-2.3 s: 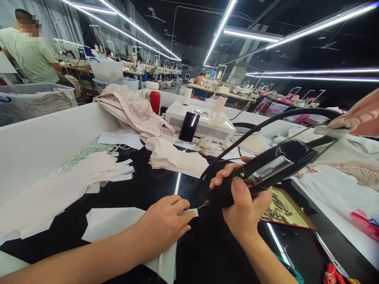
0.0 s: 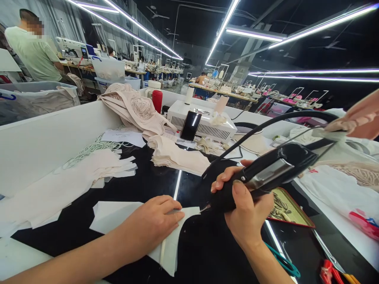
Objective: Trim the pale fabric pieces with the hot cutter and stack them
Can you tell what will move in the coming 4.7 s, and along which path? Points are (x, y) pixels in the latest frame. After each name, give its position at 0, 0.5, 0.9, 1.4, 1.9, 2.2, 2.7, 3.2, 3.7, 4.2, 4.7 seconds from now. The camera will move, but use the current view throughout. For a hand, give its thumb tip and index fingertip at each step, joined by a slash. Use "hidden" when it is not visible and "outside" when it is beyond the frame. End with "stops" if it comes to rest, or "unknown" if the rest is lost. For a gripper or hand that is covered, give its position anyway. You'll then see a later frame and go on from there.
black hot cutter: (264, 174) (264, 172) (263, 173) (263, 174) (253, 170) (248, 173) (257, 173) (256, 174) (255, 183) (267, 186) (267, 188)
pale fabric piece: (142, 226) (142, 224) (141, 223) (140, 223) (142, 221) (143, 222) (142, 221) (142, 220) (143, 220) stops
left hand: (177, 218)/(184, 219) (177, 218)/(187, 222) (175, 219)/(187, 225) (167, 221)/(187, 224) (171, 221)/(189, 224) (176, 222)/(190, 224) (170, 220)/(189, 224) (167, 221)/(188, 226) (169, 221)/(188, 225) (165, 222)/(187, 226) (165, 216)/(183, 214)
right hand: (230, 177)/(241, 165) (232, 175)/(243, 164) (231, 176)/(241, 165) (230, 178)/(241, 166) (223, 173)/(233, 161) (220, 175)/(231, 164) (225, 175)/(236, 164) (227, 174)/(238, 165) (225, 184)/(236, 171) (232, 185)/(244, 173) (231, 189)/(241, 176)

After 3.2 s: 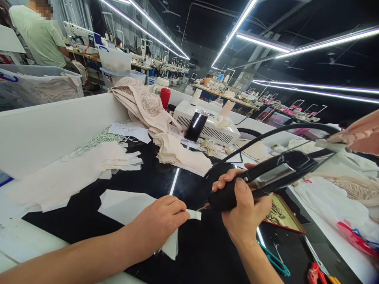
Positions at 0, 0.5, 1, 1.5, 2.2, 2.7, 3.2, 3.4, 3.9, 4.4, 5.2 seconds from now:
black hot cutter: (264, 177) (264, 186) (274, 189) (274, 191) (292, 215) (299, 226) (273, 196) (266, 195) (253, 187) (256, 196) (247, 182)
pale fabric piece: (144, 213) (146, 213) (145, 213) (147, 211) (150, 208) (152, 208) (153, 208) (154, 208) (153, 207) (155, 208) (157, 208)
left hand: (168, 216)/(189, 222) (171, 216)/(189, 222) (167, 217)/(188, 222) (167, 211)/(185, 210) (155, 223)/(173, 227) (177, 259)/(183, 230) (181, 266)/(186, 229) (181, 267)/(187, 229) (179, 265)/(186, 231) (172, 254)/(180, 229) (181, 255)/(181, 231)
right hand: (236, 175)/(245, 168) (234, 185)/(244, 173) (241, 186)/(251, 176) (240, 189)/(249, 178) (247, 210)/(254, 194) (245, 221)/(254, 200) (237, 194)/(247, 181) (229, 194)/(240, 181) (221, 186)/(232, 174) (220, 196)/(230, 182) (214, 180)/(227, 169)

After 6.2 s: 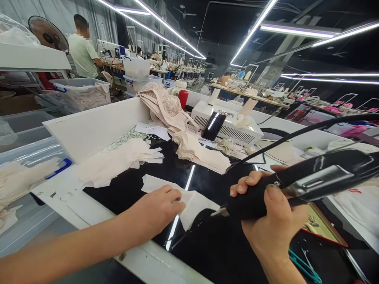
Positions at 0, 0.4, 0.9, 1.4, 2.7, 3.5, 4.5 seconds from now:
black hot cutter: (299, 185) (327, 211) (328, 220) (327, 221) (303, 202) (295, 193) (300, 205)
pale fabric piece: (181, 200) (172, 205) (171, 210) (169, 211) (168, 208) (168, 207) (170, 223)
left hand: (170, 209)/(180, 212) (184, 232)/(181, 229) (188, 231)/(179, 242) (202, 246)/(207, 249) (197, 242)/(205, 239) (199, 246)/(206, 238) (184, 200)/(200, 209)
right hand: (262, 181)/(272, 171) (282, 205)/(287, 188) (279, 217)/(283, 196) (282, 221)/(283, 198) (267, 198)/(276, 184) (260, 188)/(270, 178) (264, 201)/(270, 185)

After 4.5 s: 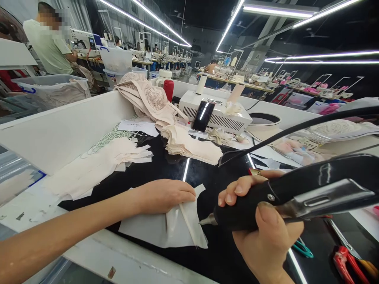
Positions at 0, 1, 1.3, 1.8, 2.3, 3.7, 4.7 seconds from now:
black hot cutter: (296, 196) (308, 191) (311, 194) (312, 193) (313, 195) (295, 197) (283, 177)
left hand: (178, 197)/(195, 205) (171, 202)/(185, 211) (173, 203)/(184, 210) (171, 204)/(186, 211) (170, 209)/(194, 221) (177, 215)/(194, 225) (175, 215)/(194, 225)
right hand: (258, 195)/(262, 175) (255, 196)/(262, 176) (256, 199)/(263, 176) (258, 197)/(262, 176) (257, 198)/(261, 176) (253, 197)/(259, 176) (240, 177)/(251, 164)

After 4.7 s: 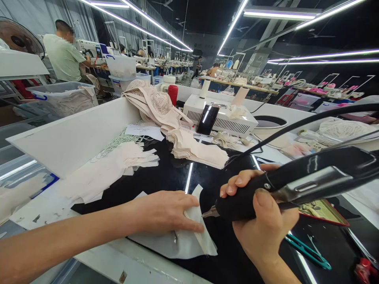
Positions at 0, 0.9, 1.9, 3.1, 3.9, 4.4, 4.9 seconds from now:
black hot cutter: (296, 183) (281, 174) (286, 186) (284, 169) (298, 171) (333, 182) (333, 182)
pale fabric piece: (175, 235) (175, 233) (173, 234) (176, 234) (169, 224) (168, 216) (171, 213)
left hand: (182, 220)/(202, 231) (177, 214)/(201, 224) (179, 197)/(197, 214) (181, 199)/(199, 216) (191, 204)/(198, 204) (190, 189)/(188, 194) (186, 188)/(186, 191)
right hand: (251, 183)/(262, 169) (240, 175)/(253, 163) (249, 183)/(260, 169) (244, 168)/(257, 158) (271, 173)/(274, 166) (259, 238)/(254, 227) (265, 257)/(251, 246)

